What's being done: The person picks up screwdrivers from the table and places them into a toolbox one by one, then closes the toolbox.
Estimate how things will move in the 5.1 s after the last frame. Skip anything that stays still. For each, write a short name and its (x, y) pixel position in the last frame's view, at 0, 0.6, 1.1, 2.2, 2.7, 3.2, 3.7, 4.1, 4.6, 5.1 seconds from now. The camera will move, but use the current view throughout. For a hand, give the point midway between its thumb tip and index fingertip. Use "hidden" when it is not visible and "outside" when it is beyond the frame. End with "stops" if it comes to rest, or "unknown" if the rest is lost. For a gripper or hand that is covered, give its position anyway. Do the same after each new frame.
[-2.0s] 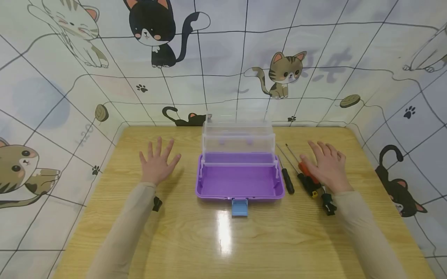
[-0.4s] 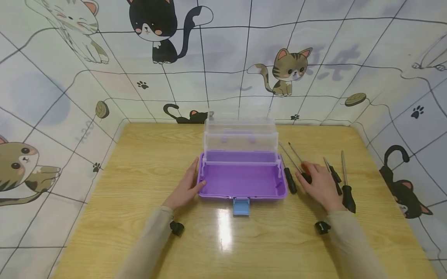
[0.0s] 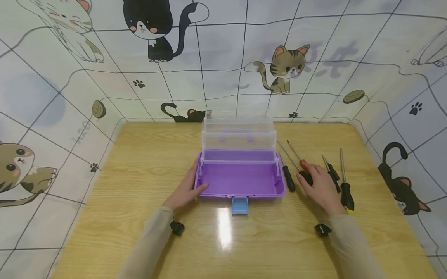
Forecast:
red-handled screwdriver: (301, 160) (301, 160) (302, 161) (303, 159) (301, 156) (304, 156) (302, 160) (300, 164) (293, 167) (287, 169)
right hand: (303, 169) (312, 165) (310, 165) (311, 164) (312, 162) (315, 161) (314, 166) (310, 169) (304, 172) (298, 174)

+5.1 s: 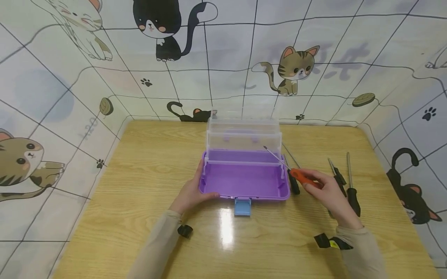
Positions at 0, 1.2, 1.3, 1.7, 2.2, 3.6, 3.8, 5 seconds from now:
red-handled screwdriver: (292, 171) (272, 175) (271, 175) (268, 175) (268, 174) (252, 173) (251, 174) (248, 188)
right hand: (303, 177) (284, 178) (283, 178) (280, 179) (280, 179) (264, 175) (263, 176) (256, 182)

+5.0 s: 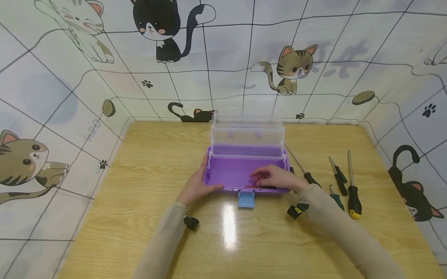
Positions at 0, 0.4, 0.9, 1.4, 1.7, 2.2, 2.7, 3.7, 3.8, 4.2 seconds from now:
red-handled screwdriver: (248, 187) (245, 184) (238, 171) stops
right hand: (256, 181) (259, 179) (268, 174) (283, 168) (287, 168) (294, 167) (300, 167) (312, 172) stops

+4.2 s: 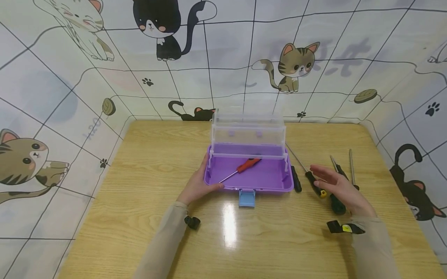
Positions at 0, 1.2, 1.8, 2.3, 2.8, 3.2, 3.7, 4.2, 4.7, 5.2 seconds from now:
slim black screwdriver with yellow end: (307, 173) (307, 173) (305, 169) (306, 168) (308, 166) (309, 168) (313, 165) (318, 166) (322, 163) (320, 163)
right hand: (316, 174) (315, 174) (313, 177) (313, 176) (319, 172) (322, 172) (326, 170) (331, 170) (334, 165) (332, 164)

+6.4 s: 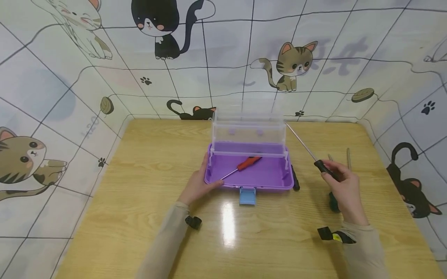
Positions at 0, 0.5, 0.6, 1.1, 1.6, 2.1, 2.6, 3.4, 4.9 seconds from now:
slim black screwdriver with yellow end: (316, 161) (309, 162) (307, 162) (303, 162) (297, 163) (287, 167) (279, 170) (268, 172) (255, 181)
right hand: (325, 167) (318, 166) (316, 166) (313, 167) (308, 167) (298, 171) (289, 173) (277, 174) (264, 180)

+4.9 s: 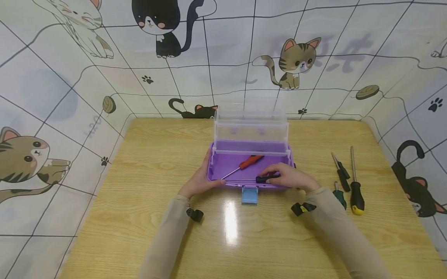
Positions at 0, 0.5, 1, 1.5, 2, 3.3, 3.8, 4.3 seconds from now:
right hand: (266, 179) (265, 180) (264, 179) (272, 176) (284, 175) (308, 178) (320, 181) (328, 182)

